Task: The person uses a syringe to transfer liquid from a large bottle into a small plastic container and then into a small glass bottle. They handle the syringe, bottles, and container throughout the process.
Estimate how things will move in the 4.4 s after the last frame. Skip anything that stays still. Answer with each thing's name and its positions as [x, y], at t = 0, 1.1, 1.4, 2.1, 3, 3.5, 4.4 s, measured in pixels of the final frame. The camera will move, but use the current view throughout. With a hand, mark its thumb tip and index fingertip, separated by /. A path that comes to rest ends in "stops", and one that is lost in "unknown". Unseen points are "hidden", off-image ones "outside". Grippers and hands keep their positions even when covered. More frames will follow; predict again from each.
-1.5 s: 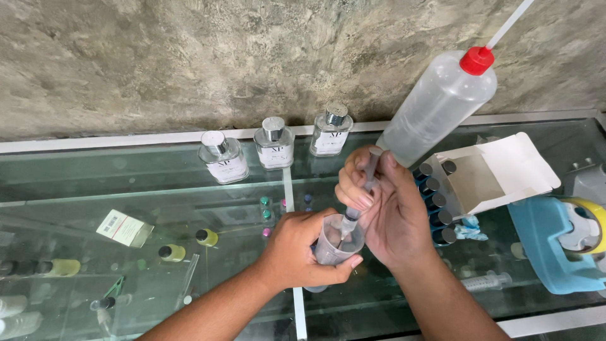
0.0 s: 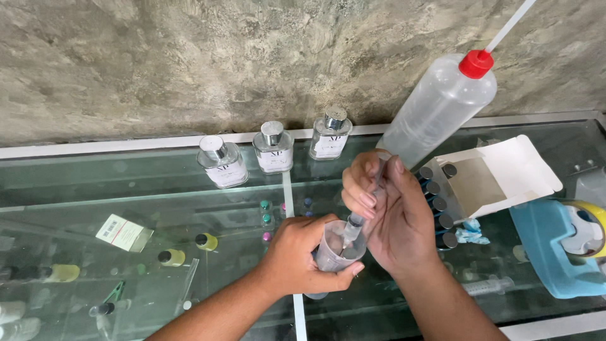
plastic syringe with needle: [363, 206] [373, 203] [376, 205] [376, 209] [380, 205] [376, 213] [394, 217]
right hand: [394, 162]/[374, 178] [417, 159]/[380, 166] [428, 168]/[406, 182] [425, 158]/[400, 176] [440, 163]/[416, 175] [434, 153]/[411, 176] [482, 150]/[440, 169]

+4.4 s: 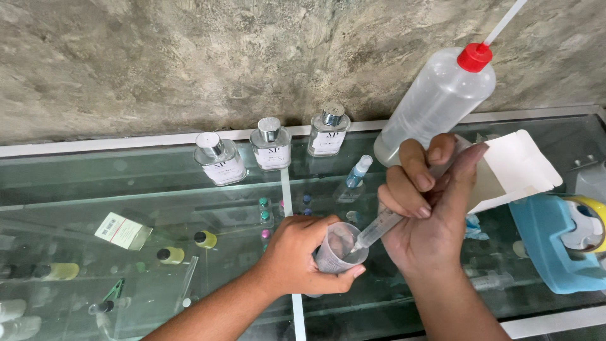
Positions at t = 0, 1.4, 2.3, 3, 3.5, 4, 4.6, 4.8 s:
plastic syringe with needle: [392, 216] [415, 237] outside [401, 271] [393, 252] [393, 242] [387, 227] [403, 238]
left hand: [360, 270]/[347, 244] [359, 267]/[345, 232] [278, 320]/[285, 247] [401, 217]/[430, 241] [393, 198]/[416, 227] [398, 201]/[420, 224] [389, 169]/[419, 203] [413, 196]/[437, 244]
right hand: [481, 148]/[438, 167] [525, 181]/[517, 166] outside [424, 288]/[389, 309] [402, 267]/[390, 291] [407, 269]/[399, 302] [413, 308]/outside [416, 285]/[407, 319]

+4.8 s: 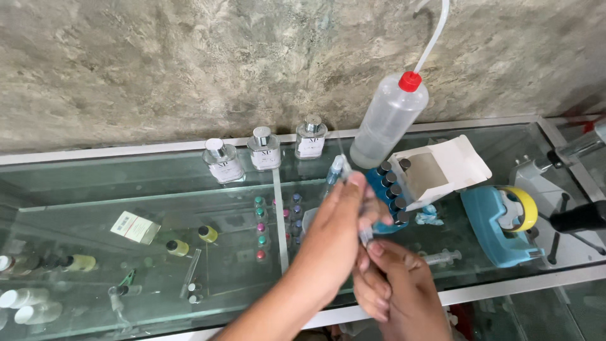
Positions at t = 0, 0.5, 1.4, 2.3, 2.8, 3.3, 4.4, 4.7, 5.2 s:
plastic syringe with needle: [358, 210] [360, 202] [417, 246] [429, 236] stops
small frosted glass bottle: hidden hidden hidden hidden hidden [436, 185] [346, 309] [342, 279] [355, 253]
silver spray cap with dip tube: [404, 164] [404, 164] [404, 164] [404, 164] [412, 164] [474, 179] [317, 287] [315, 272] [277, 275]
left hand: [358, 176]/[375, 209] [366, 173]/[381, 204] [366, 253]/[381, 227] [254, 257]/[260, 273] [250, 257]/[259, 269] [329, 256]/[296, 207] [323, 285]/[319, 280] [320, 263]/[310, 288] [275, 258]/[274, 296]
right hand: [369, 245]/[362, 269] [375, 241]/[365, 263] [435, 280]/[412, 287] [439, 184]/[434, 172] [409, 173]/[402, 169] [476, 191]/[464, 171] [331, 284]/[324, 263] [332, 285]/[328, 248] [359, 268]/[345, 248]

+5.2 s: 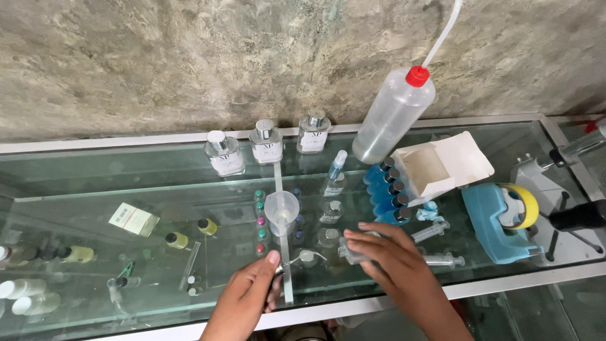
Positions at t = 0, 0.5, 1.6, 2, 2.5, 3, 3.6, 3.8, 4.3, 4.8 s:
clear plastic measuring cup: [281, 212] [281, 212] [281, 212] [281, 212] [281, 212] [284, 210] [287, 181] [291, 180] stops
small frosted glass bottle: [356, 249] [327, 207] [327, 204] [317, 196] [319, 197] [301, 189] [320, 194] [317, 192] stops
silver spray cap with dip tube: [277, 270] [311, 269] [330, 274] [316, 250] [321, 245] stops
left hand: [276, 253]/[274, 291] [312, 277]/[309, 266] [331, 286]/[330, 268] [331, 262]/[335, 247] [327, 266]/[324, 237] [298, 224]/[278, 209] [297, 199]/[277, 167] [297, 199]/[286, 167] [292, 193]/[291, 165] [290, 188]/[297, 164]
right hand: [361, 264]/[347, 244] [324, 215]/[331, 197] [323, 213]/[329, 194] [313, 206]/[316, 186] [314, 208]/[319, 188] [298, 200]/[298, 181] [299, 199]/[313, 189] [294, 201]/[303, 189] stops

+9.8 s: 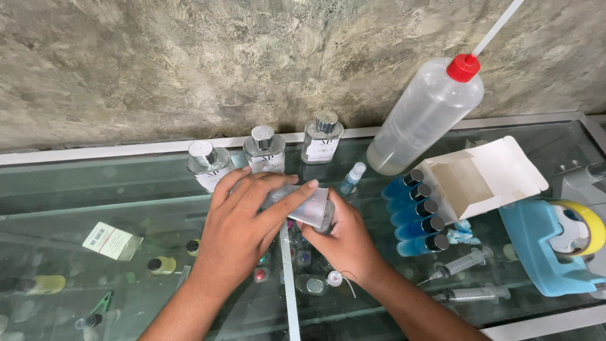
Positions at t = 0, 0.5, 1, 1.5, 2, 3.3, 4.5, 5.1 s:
clear plastic measuring cup: [302, 204] [303, 204] [311, 209] [328, 144] [388, 87] [368, 132] stops
small frosted glass bottle: [326, 219] [325, 220] [326, 217] [326, 213] [327, 211] [335, 215] [317, 247] [315, 247]
silver spray cap with dip tube: [333, 278] [333, 278] [333, 278] [333, 278] [333, 278] [333, 278] [275, 243] [276, 244]
left hand: [290, 203]/[311, 186] [285, 199]/[312, 186] [288, 197]/[327, 193] [350, 168]/[339, 114] [396, 118]/[380, 67] [351, 246]/[327, 262] [281, 259]/[275, 239] [250, 249]/[259, 242]
right hand: [302, 224]/[306, 204] [301, 225]/[308, 203] [306, 225]/[308, 212] [306, 217]/[320, 213] [307, 220]/[319, 213] [319, 226]/[322, 207] [306, 261]/[309, 242] [356, 225]/[376, 182]

